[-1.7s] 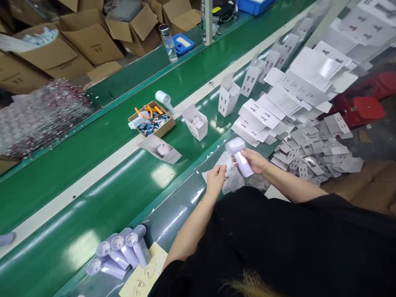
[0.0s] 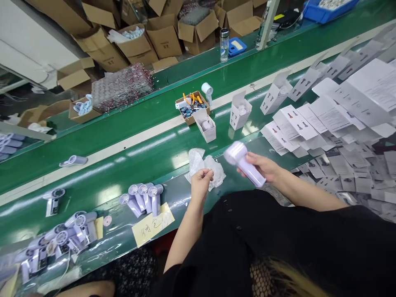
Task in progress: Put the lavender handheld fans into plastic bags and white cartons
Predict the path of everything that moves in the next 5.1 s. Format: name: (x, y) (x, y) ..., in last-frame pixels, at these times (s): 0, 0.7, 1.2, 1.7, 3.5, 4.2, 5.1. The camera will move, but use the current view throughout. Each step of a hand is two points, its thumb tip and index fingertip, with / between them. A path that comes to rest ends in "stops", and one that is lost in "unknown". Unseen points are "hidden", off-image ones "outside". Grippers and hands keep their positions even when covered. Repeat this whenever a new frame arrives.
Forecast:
white carton: hidden hidden hidden hidden (228, 163) (208, 126) (212, 118)
lavender handheld fan: (245, 163) (239, 184) (245, 184) (263, 171) (236, 160) hidden hidden
lavender handheld fan: hidden hidden hidden hidden hidden (152, 193) (222, 162)
translucent plastic bag: (212, 172) (218, 170) (229, 169) (261, 170) (235, 159) hidden hidden
left hand: (214, 171)/(214, 172) (216, 180)/(218, 181) (233, 186)/(233, 188) (252, 174)/(246, 170) (235, 163)/(233, 159) (159, 196)/(156, 197) (199, 162)/(199, 160)
right hand: (241, 159)/(237, 158) (232, 181)/(233, 177) (242, 177)/(242, 177) (272, 166)/(276, 168) (234, 175)/(234, 158) (212, 136)/(208, 119) (219, 159)/(220, 157)

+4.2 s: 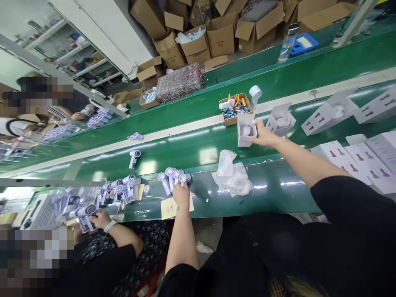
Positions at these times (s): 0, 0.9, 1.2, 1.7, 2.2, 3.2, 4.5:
white carton: (247, 130) (253, 123) stops
lavender handheld fan: (183, 179) (256, 172) (258, 176) (264, 179) (311, 207) (312, 220) (294, 187)
translucent plastic bag: hidden (228, 158) (236, 168) (250, 170) (291, 182) (293, 176) (293, 186)
left hand: (188, 183)/(185, 184) (229, 165)/(229, 162) (231, 169)/(233, 171) (250, 165)/(249, 164) (284, 190)/(283, 187) (293, 207)/(291, 205) (290, 189)/(281, 180)
right hand: (250, 142)/(251, 124) (253, 168)/(254, 166) (257, 173)/(253, 171) (265, 187)/(258, 171) (322, 215)/(299, 189) (305, 209)/(310, 199) (377, 191)/(379, 194)

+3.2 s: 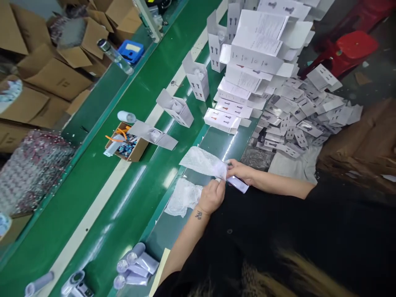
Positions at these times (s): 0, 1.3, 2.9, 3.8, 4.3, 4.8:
white carton: (222, 121) (222, 121) (166, 148) (156, 138) stops
lavender handheld fan: (234, 180) (207, 173) (160, 154) hidden hidden hidden
lavender handheld fan: hidden hidden (120, 280) (155, 224) (184, 183) (193, 186)
translucent plastic bag: (204, 163) (205, 173) (160, 154) hidden hidden hidden
translucent plastic bag: hidden hidden hidden (164, 215) (178, 195) (173, 174)
left hand: (221, 183)/(222, 181) (203, 180)/(198, 176) (154, 226)/(154, 222) (169, 212)/(178, 214) (187, 185)/(190, 184) (184, 186)/(188, 184)
right hand: (224, 179)/(224, 165) (245, 125)/(248, 124) (155, 151)/(157, 149) (168, 200)/(171, 201) (198, 171)/(196, 167) (196, 180)/(197, 174)

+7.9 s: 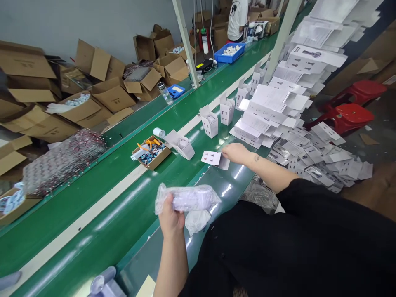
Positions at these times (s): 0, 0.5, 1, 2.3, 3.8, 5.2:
white carton: (215, 159) (208, 182) (201, 186) (207, 191) (192, 139) (192, 139)
lavender handheld fan: (191, 199) (191, 183) (180, 192) (204, 185) hidden hidden
lavender handheld fan: (108, 289) (108, 289) (108, 289) (108, 289) (152, 239) (199, 221)
translucent plastic bag: (187, 199) (188, 184) (176, 193) (205, 184) hidden hidden
left hand: (172, 192)/(172, 194) (175, 183)/(175, 183) (160, 193)/(160, 194) (211, 190)/(202, 181) (154, 241)/(158, 245) (176, 218)/(188, 217)
right hand: (226, 154)/(226, 156) (202, 169)/(196, 165) (203, 198)/(194, 178) (212, 194)/(202, 182) (172, 214)/(176, 215) (198, 225)/(195, 220)

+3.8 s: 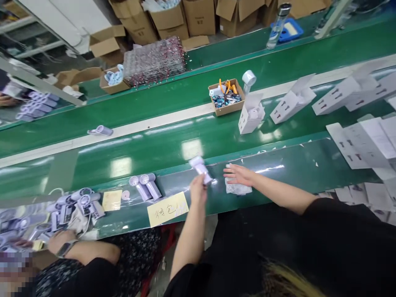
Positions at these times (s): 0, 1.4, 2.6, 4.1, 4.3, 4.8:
lavender handheld fan: (201, 171) (294, 206) (287, 205) (287, 207) (279, 204) (284, 210)
translucent plastic bag: (238, 186) (250, 185) (258, 176) (253, 174) (252, 176) (254, 191)
left hand: (203, 174)/(204, 178) (250, 174)/(254, 181) (254, 177)/(252, 176) (262, 197)/(263, 197) (261, 194)/(260, 194) (262, 196)/(260, 195)
right hand: (229, 165)/(228, 167) (278, 199)/(267, 190) (273, 200)/(268, 176) (272, 188)/(269, 185) (266, 188)/(265, 188) (268, 197)/(263, 195)

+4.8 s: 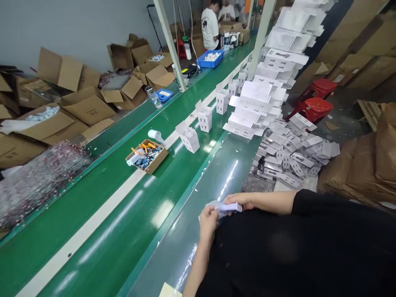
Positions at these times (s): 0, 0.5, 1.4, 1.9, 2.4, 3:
white carton: (239, 130) (239, 130) (239, 130) (239, 130) (222, 134) (211, 171)
lavender handheld fan: (228, 207) (231, 183) (225, 160) (223, 161) (208, 168) (216, 162)
translucent plastic bag: (215, 209) (230, 186) (224, 160) (220, 161) (204, 169) (216, 161)
left hand: (218, 208)/(218, 208) (223, 181)/(222, 181) (234, 159)/(224, 154) (226, 157)/(203, 155) (198, 172)/(193, 171) (222, 164)/(214, 160)

